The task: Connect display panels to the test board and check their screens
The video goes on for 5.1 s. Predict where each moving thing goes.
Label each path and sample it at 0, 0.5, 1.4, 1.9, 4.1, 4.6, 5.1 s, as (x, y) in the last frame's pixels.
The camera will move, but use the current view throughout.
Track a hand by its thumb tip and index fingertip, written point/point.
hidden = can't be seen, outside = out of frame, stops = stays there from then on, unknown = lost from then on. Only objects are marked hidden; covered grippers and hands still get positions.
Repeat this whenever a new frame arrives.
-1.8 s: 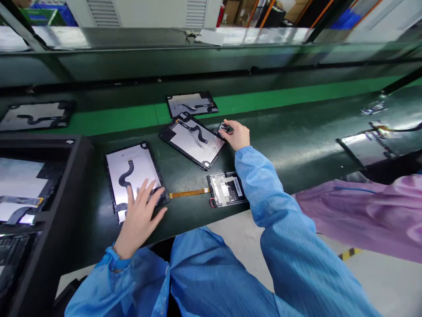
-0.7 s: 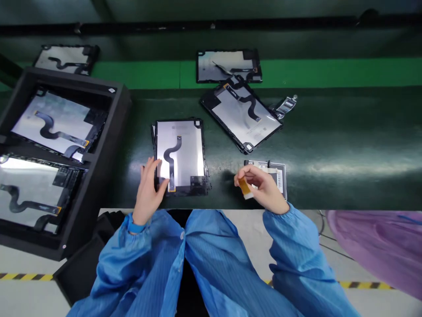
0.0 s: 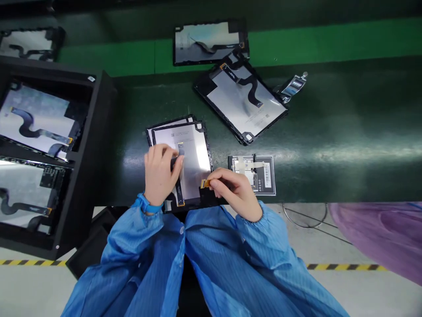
tablet display panel with black flex cable: (185, 166) (188, 176) (187, 174) (186, 174) hidden (185, 176) (186, 181)
orange ribbon cable: (208, 184) (214, 178) (210, 182) (209, 185) (217, 172) hidden hidden
left hand: (183, 156)/(179, 153) (183, 197)/(169, 160) (198, 181)/(198, 186) (199, 187)/(197, 194) unknown
right hand: (210, 180)/(208, 187) (216, 174)/(211, 176) (206, 182)/(207, 188) (205, 186)/(205, 190) (259, 163)/(253, 158) (220, 186)/(224, 155) (227, 178)/(225, 153)

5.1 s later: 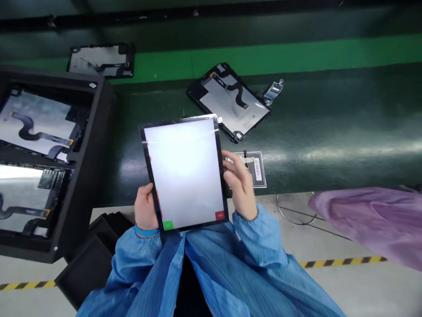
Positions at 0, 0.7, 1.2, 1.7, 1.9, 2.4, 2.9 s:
tablet display panel with black flex cable: (185, 174) (197, 184) (203, 189) (197, 186) (196, 185) (205, 191) (213, 194)
clear protective film: hidden (197, 199) (204, 215) (205, 219) (204, 221) (195, 165) (182, 150)
right hand: (222, 168)/(219, 148) (238, 224)/(247, 235) (262, 230)/(268, 244) (264, 229)/(272, 240) (265, 233)/(274, 246) (216, 172)/(212, 137) (233, 115)/(210, 117)

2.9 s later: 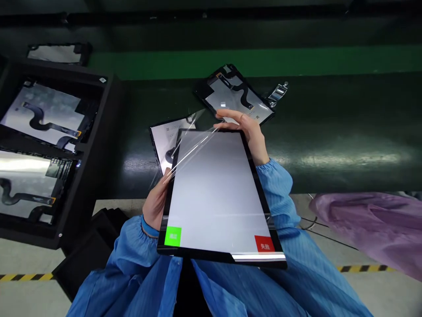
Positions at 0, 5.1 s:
tablet display panel with black flex cable: (216, 189) (190, 183)
right hand: (240, 112)/(217, 114) (213, 183)/(205, 181)

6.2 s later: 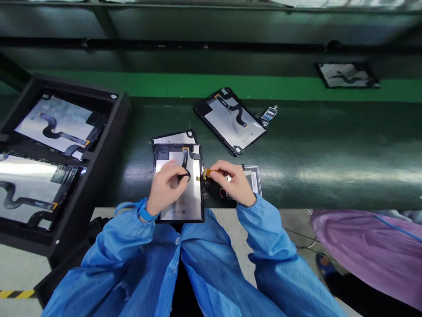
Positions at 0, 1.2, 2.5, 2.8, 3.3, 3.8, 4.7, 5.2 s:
tablet display panel with black flex cable: (179, 183) (159, 64) (154, 72) stops
tablet display panel with black flex cable: (174, 139) (174, 139) (179, 163) (185, 161) (184, 161) (184, 160) (180, 161) (180, 160)
orange ribbon cable: (206, 174) (200, 178) (205, 180) (209, 181) (204, 182) (203, 184) (210, 182) (208, 182)
left hand: (188, 182)/(187, 184) (158, 202)/(164, 187) (180, 162)/(178, 176) (186, 166)/(184, 186) unknown
right hand: (211, 170)/(209, 175) (166, 57)/(167, 57) (207, 178)/(203, 184) (198, 185)/(199, 185) (191, 189)/(198, 186) (197, 185)/(203, 188) (207, 182)/(207, 193) (207, 182)/(208, 194)

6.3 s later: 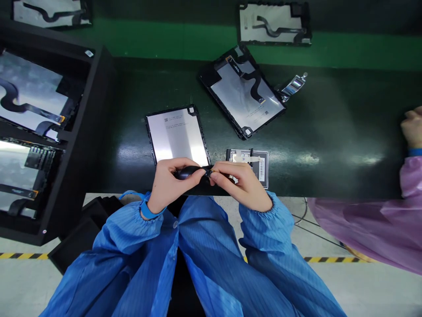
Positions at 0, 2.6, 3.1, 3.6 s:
tablet display panel with black flex cable: (177, 144) hidden (187, 164) (193, 170)
orange ribbon cable: (213, 171) (222, 166) hidden hidden
right hand: (210, 172)/(213, 187) (261, 157)/(252, 155) (220, 174)/(232, 142) (251, 144)/(247, 128)

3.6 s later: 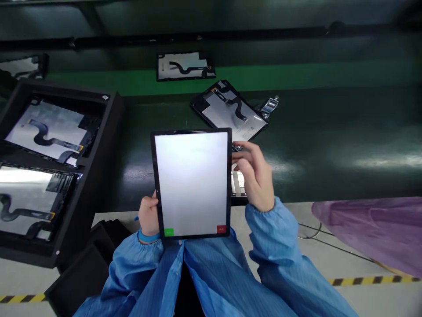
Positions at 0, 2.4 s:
tablet display panel with black flex cable: (193, 183) (210, 203)
right hand: (238, 158)/(233, 145) (236, 129)/(212, 129)

